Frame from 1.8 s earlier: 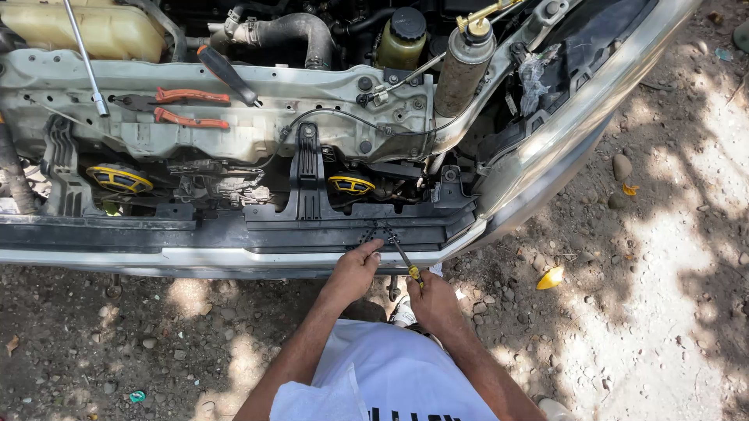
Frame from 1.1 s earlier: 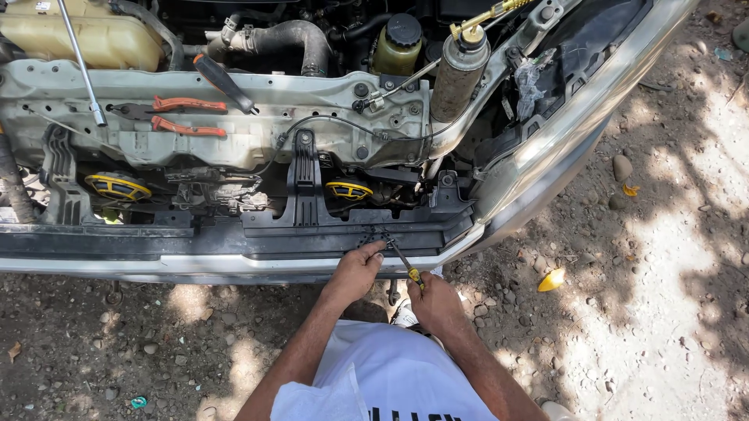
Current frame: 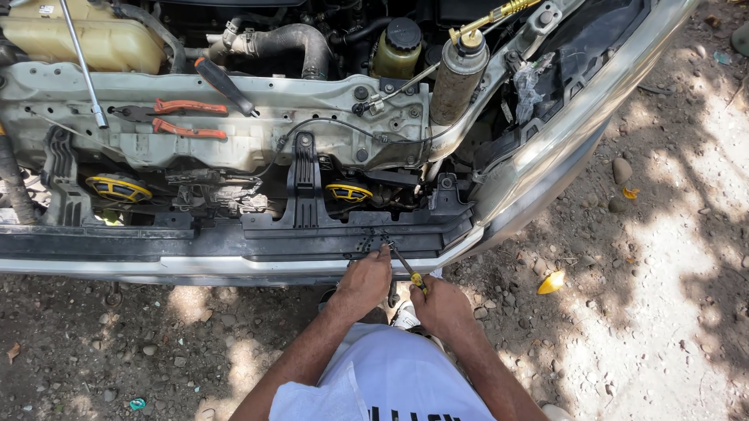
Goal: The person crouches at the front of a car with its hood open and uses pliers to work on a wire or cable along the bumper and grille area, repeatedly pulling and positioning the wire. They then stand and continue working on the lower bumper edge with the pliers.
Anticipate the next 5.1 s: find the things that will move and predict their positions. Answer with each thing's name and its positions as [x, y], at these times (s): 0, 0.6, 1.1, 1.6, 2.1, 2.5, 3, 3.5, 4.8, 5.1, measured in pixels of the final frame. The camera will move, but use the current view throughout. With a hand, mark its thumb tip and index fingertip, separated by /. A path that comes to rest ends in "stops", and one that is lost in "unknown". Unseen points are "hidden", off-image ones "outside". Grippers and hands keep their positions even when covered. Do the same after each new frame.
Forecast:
yellow and black needle-nose pliers: [413, 275] [413, 271] [412, 271] [420, 272] [385, 285] [388, 290] [404, 292] [414, 304] [403, 318] [403, 315]
thin metal wire: hidden hidden [350, 262] [360, 277] [371, 294] [376, 309] [373, 281] [377, 280] [366, 297] [365, 295]
left hand: [385, 269]/[383, 246] [387, 268]/[383, 245] [387, 272]/[383, 247] [380, 263]/[375, 242] [346, 241]/[363, 239] [344, 256]/[359, 256] [379, 285]/[387, 277] [374, 294]/[389, 278] [358, 309]/[377, 298] [356, 308]/[375, 297]
right hand: [415, 288]/[424, 289] [413, 282]/[423, 287] [410, 281]/[421, 284] [418, 288]/[425, 291] [383, 313]/[382, 311] [390, 322]/[391, 318] [400, 321]/[404, 318] [407, 326]/[404, 320] [410, 340]/[407, 333] [409, 335]/[408, 329]

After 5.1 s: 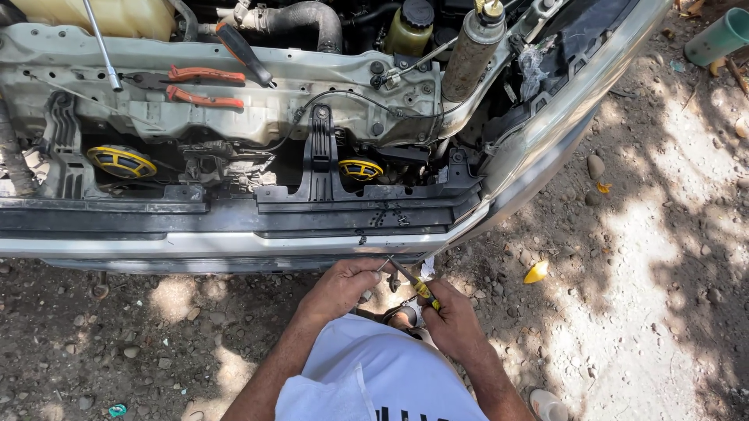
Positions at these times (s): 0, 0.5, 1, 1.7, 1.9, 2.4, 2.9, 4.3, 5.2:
yellow and black needle-nose pliers: [418, 285] [411, 290] [420, 290] [413, 287] [419, 283] [415, 276] [415, 274] [420, 258] [412, 247]
thin metal wire: [382, 267] [381, 270] [383, 265] [386, 258] [385, 253] [362, 293] [377, 252] [388, 222] [391, 216]
left hand: [375, 278]/[391, 269] [380, 269]/[389, 266] [390, 269]/[394, 269] [382, 260]/[385, 256] [372, 257]/[378, 255] [387, 248]/[395, 246] [377, 254]/[379, 254] [380, 228]/[383, 219] [380, 229]/[386, 217]
right hand: [425, 305]/[423, 299] [406, 301]/[419, 310] [416, 302]/[423, 317] [414, 288]/[407, 299] [424, 281]/[415, 288] [410, 286]/[415, 298] [413, 278]/[411, 291] [419, 274]/[420, 281] [410, 257]/[412, 264]

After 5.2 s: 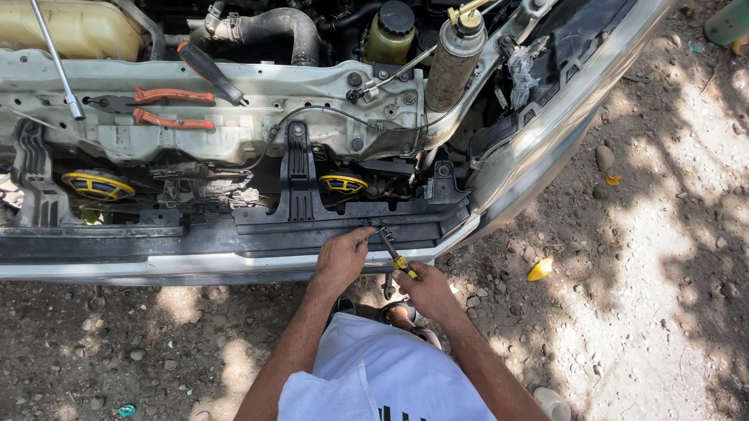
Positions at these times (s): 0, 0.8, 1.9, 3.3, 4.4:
yellow and black needle-nose pliers: [399, 262] [399, 260] [405, 284] [407, 295] [414, 294]
thin metal wire: [377, 229] [377, 229] [371, 247] [378, 252] [380, 251]
left hand: [365, 244]/[372, 231] [365, 242]/[374, 230] [365, 255]/[370, 251] [371, 263]/[374, 257] [370, 260]/[378, 250]
right hand: [396, 273]/[400, 278] [396, 272]/[402, 273] [399, 302]/[416, 301] [401, 317]/[417, 320] [426, 305]/[410, 302]

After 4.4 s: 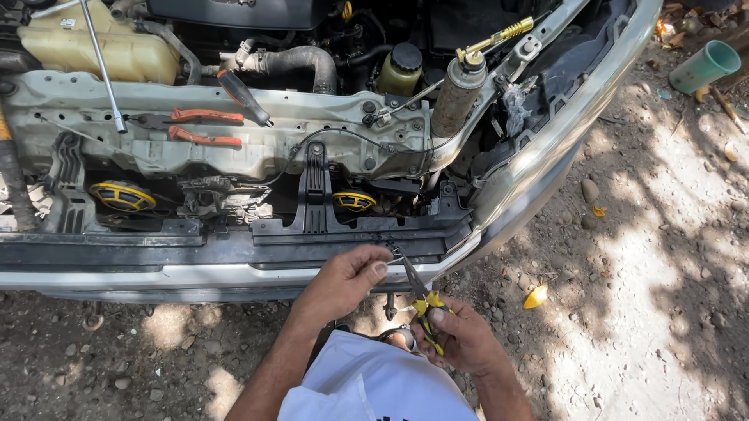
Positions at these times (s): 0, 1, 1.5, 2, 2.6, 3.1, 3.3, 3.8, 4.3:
yellow and black needle-nose pliers: [424, 301] [420, 282] [421, 285] [441, 319] [443, 304] [442, 303] [441, 301] stops
thin metal wire: [392, 260] [400, 275] [403, 279] [337, 300] [328, 301] stops
left hand: [383, 267]/[389, 259] [397, 283]/[404, 272] [399, 288]/[409, 276] [417, 334]/[427, 310] [426, 311]/[431, 296] [425, 306]/[430, 291] [423, 305]/[429, 291] stops
right hand: [436, 311]/[419, 309] [417, 302]/[408, 301] [416, 304]/[407, 294] [422, 328]/[442, 313] [428, 314]/[441, 272] [428, 313]/[437, 297] [422, 314]/[424, 292] stops

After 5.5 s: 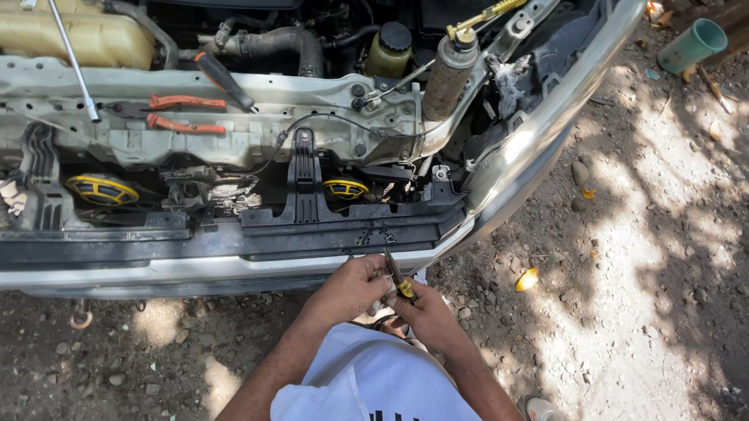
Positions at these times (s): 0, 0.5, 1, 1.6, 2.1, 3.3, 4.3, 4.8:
yellow and black needle-nose pliers: [401, 284] [403, 286] [403, 291] [397, 290] [399, 302] [403, 310] [406, 302] [407, 302]
thin metal wire: hidden hidden hidden [330, 342] [343, 338] [339, 329] stops
left hand: [389, 280]/[398, 277] [387, 283]/[398, 276] [390, 287]/[400, 281] [378, 278]/[392, 272] [373, 284]/[385, 280] [372, 267]/[376, 264] stops
right hand: [389, 300]/[384, 295] [392, 305]/[389, 299] [389, 308]/[386, 297] [388, 303]/[391, 286] [390, 318]/[386, 304] [402, 329]/[398, 327] [419, 330]/[402, 325] [418, 331]/[407, 326]

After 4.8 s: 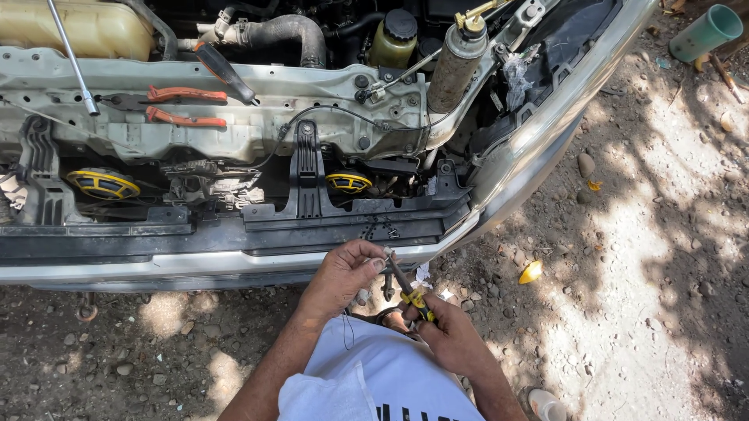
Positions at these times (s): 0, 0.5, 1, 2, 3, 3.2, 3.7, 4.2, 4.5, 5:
yellow and black needle-nose pliers: [412, 297] [414, 293] [417, 270] [409, 256] [410, 254] [410, 253] [408, 256] [400, 259] stops
thin metal wire: [346, 325] [348, 319] [351, 304] hidden hidden hidden [313, 291] [317, 294] [312, 280] [312, 271]
left hand: [381, 263]/[384, 260] [380, 259]/[384, 255] [377, 257]/[379, 247] [385, 254]/[379, 224] [380, 251]/[373, 225] [381, 255]/[376, 229] [385, 255]/[379, 231] [385, 255]/[378, 230] [382, 238]/[378, 231] [383, 237]/[380, 231]
right hand: [423, 327]/[412, 321] [426, 319]/[413, 314] [419, 282]/[415, 288] [414, 258]/[407, 268] [411, 259]/[412, 272] [412, 258]/[415, 272] [409, 264]/[417, 266] [398, 269]/[406, 273] [394, 274]/[401, 277] [398, 275]/[404, 278]

